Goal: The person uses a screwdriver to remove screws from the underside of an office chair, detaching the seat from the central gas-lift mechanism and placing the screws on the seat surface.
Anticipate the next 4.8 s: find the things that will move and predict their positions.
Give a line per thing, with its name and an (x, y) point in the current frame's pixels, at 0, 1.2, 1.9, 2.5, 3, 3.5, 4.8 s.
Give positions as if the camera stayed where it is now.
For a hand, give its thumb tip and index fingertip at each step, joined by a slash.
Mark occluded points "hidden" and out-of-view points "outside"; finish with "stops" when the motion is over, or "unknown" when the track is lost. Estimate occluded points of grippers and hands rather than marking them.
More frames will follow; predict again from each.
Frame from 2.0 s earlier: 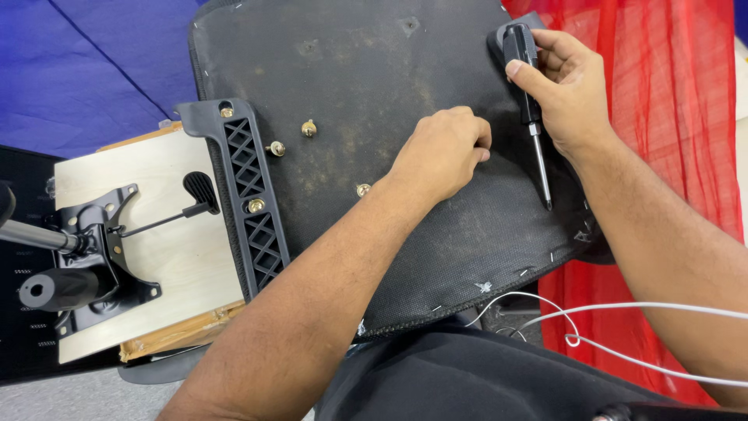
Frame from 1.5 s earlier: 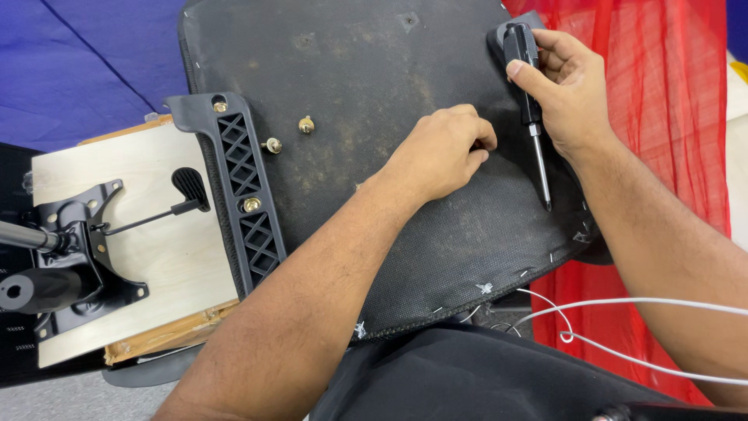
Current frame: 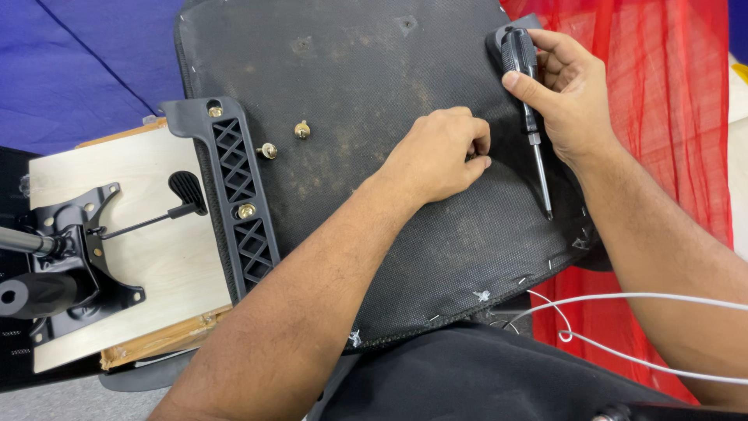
black-handled screwdriver: (529, 117) (531, 119) (529, 119) (531, 116) (538, 68) (536, 73) (524, 81)
right hand: (507, 77)/(517, 35) (508, 73)/(515, 38) (505, 76)/(512, 40) (517, 62)/(522, 27) (579, 30)/(594, 22) (579, 47)/(626, 1) (568, 47)/outside

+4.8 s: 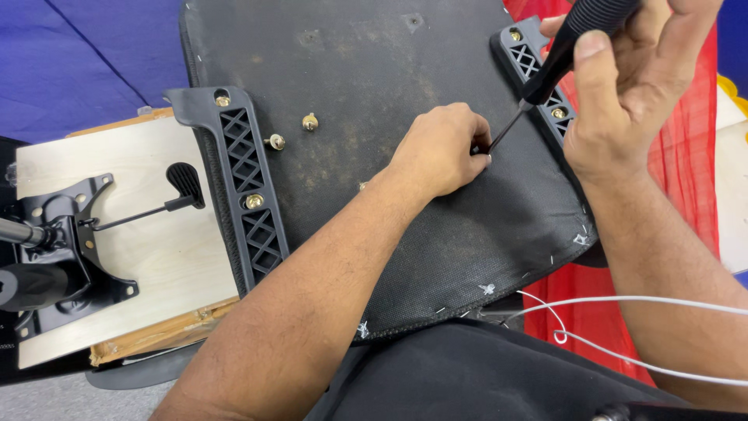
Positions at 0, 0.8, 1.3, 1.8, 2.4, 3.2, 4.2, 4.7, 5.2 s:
black-handled screwdriver: (542, 82) (542, 78) (540, 80) (549, 84) (543, 80) (550, 83) (558, 86) (559, 82) (565, 75)
right hand: (587, 51)/outside (597, 27)/outside (582, 28)/outside (592, 17)/outside (586, 22)/outside (601, 22)/outside (612, 8)/outside (593, 11)/outside outside

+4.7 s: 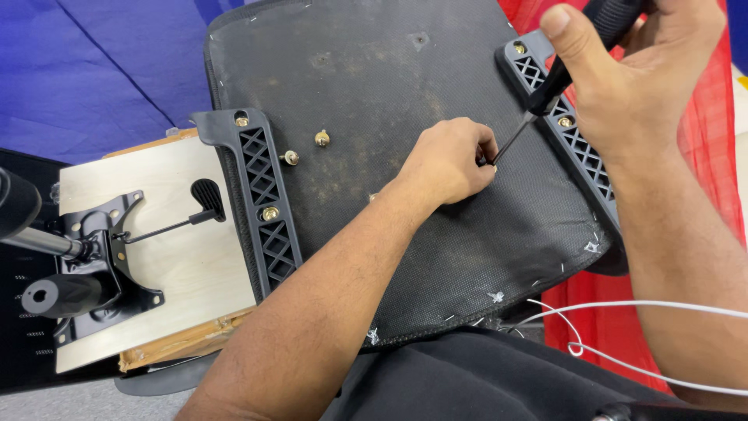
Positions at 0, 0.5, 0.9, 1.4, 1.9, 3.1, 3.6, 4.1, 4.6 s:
black-handled screwdriver: (548, 91) (551, 85) (554, 79) (547, 84) (540, 84) (628, 43) (588, 83) (567, 79) (562, 84)
brass screw with washer: (323, 138) (323, 138) (323, 138) (323, 138) (323, 138) (323, 138) (323, 138) (355, 97) (385, 59)
left hand: (486, 171)/(488, 159) (489, 173)/(491, 163) (489, 174)/(489, 163) (490, 172)/(490, 162) (487, 174)/(489, 163) (503, 172)/(492, 164) (477, 154)/(487, 143) (330, 125)/(321, 108) (378, 48)/(377, 55)
right hand: (576, 24)/(584, 8) (556, 10)/outside (566, 4)/outside (553, 11)/outside (550, 30)/outside (689, 0)/outside (643, 54)/(669, 56) (601, 40)/(634, 18) (590, 42)/(632, 10)

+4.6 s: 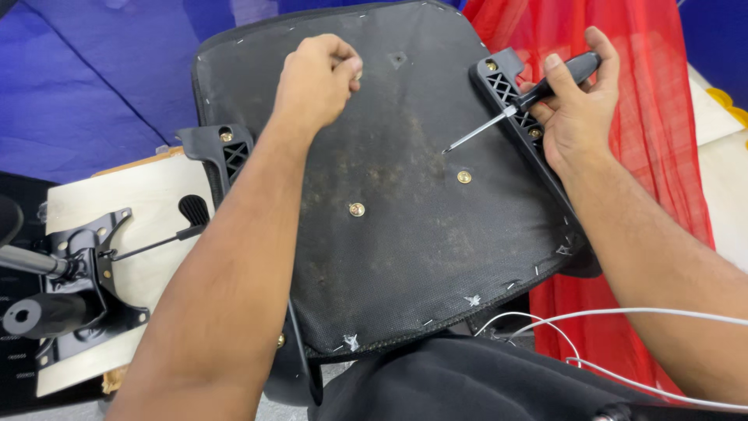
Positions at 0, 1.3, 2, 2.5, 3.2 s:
black-handled screwdriver: (528, 99) (516, 124) (517, 126) (516, 126) (580, 3)
brass screw with washer: (358, 75) (410, 55) stops
left hand: (352, 65)/(352, 71) (401, 47)/(397, 51) (410, 58)/(404, 58) stops
right hand: (551, 61)/(589, 32) (533, 84)/(561, 51) (534, 85)/(561, 50) (534, 86)/(562, 52) outside

